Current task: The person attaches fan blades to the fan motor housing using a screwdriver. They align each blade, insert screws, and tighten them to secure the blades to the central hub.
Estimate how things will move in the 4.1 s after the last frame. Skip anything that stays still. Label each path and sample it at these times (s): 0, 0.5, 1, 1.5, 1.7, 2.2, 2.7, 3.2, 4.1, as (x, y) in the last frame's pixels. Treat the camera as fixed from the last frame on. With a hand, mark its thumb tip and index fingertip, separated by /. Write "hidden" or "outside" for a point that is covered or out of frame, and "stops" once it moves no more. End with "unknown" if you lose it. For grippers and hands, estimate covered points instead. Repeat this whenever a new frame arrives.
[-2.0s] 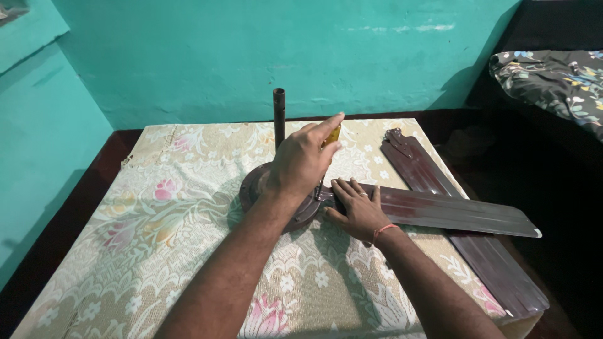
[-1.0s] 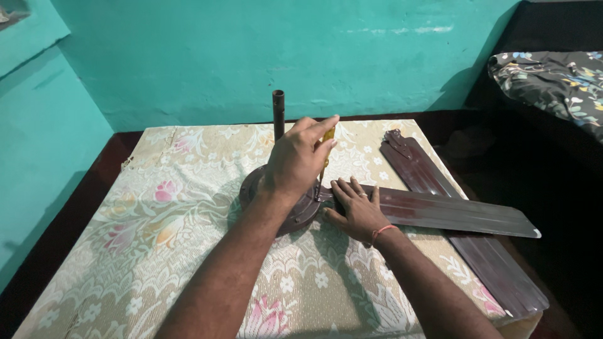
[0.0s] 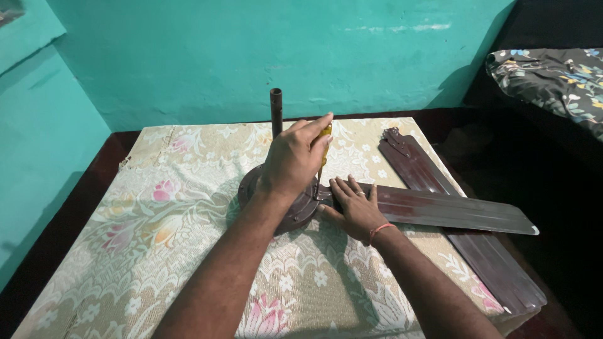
right hand: (320, 211)/(332, 181) (315, 227)/(334, 180) stops

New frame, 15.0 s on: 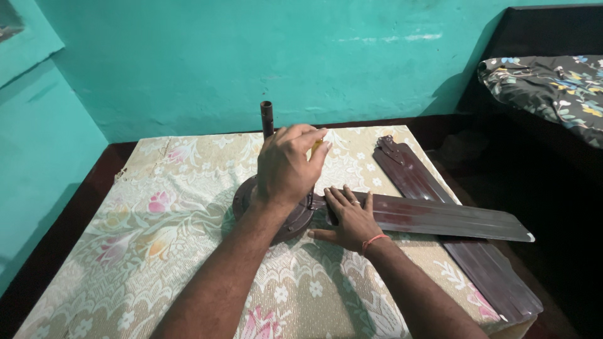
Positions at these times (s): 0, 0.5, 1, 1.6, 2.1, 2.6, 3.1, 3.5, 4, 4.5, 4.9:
right hand: (308, 240)/(328, 190) (309, 240)/(328, 191) (309, 241)/(328, 190) (309, 240)/(328, 191) (307, 234)/(329, 190) (306, 230)/(329, 189) stops

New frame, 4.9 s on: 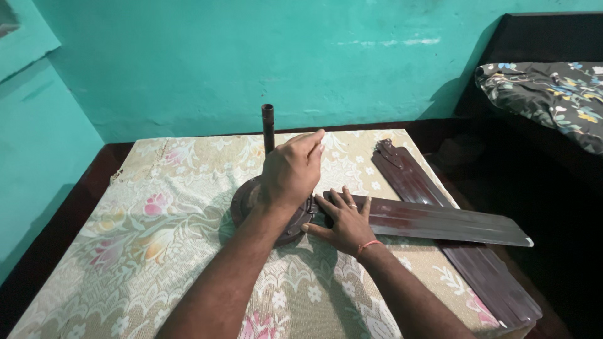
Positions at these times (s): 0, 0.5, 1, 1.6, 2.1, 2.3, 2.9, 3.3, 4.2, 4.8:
left hand: (323, 142)/(322, 128) (329, 151)/(328, 133) (330, 152)/(330, 130) (330, 151)/(331, 126) (332, 156)/(325, 127) (327, 153)/(329, 127) (331, 153)/(333, 122) (324, 153)/(324, 123) stops
right hand: (301, 233)/(315, 199) (302, 233)/(314, 198) (301, 234)/(315, 199) (303, 234)/(314, 199) (302, 234)/(315, 198) (303, 235)/(316, 199) (303, 235)/(316, 199) (303, 235)/(317, 198) (348, 216)/(323, 193) (345, 213)/(323, 194)

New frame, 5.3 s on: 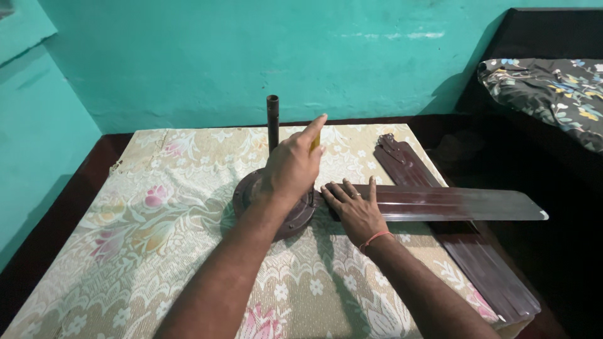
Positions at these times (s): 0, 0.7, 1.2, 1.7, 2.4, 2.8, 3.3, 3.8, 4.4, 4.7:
left hand: (325, 149)/(321, 116) (325, 152)/(325, 121) (319, 135)/(309, 103) (317, 142)/(310, 109) (324, 142)/(324, 111) (330, 142)/(333, 106) (336, 137)/(328, 110) (326, 127)/(322, 106) (333, 131)/(328, 112) (331, 133)/(328, 116)
right hand: (346, 206)/(324, 186) (346, 206)/(324, 187) (345, 206)/(325, 187) (346, 206)/(324, 186) (348, 206)/(325, 186) (348, 206)/(324, 186) (345, 206)/(324, 186) (349, 206)/(324, 187) (351, 205)/(325, 187) (357, 213)/(327, 186)

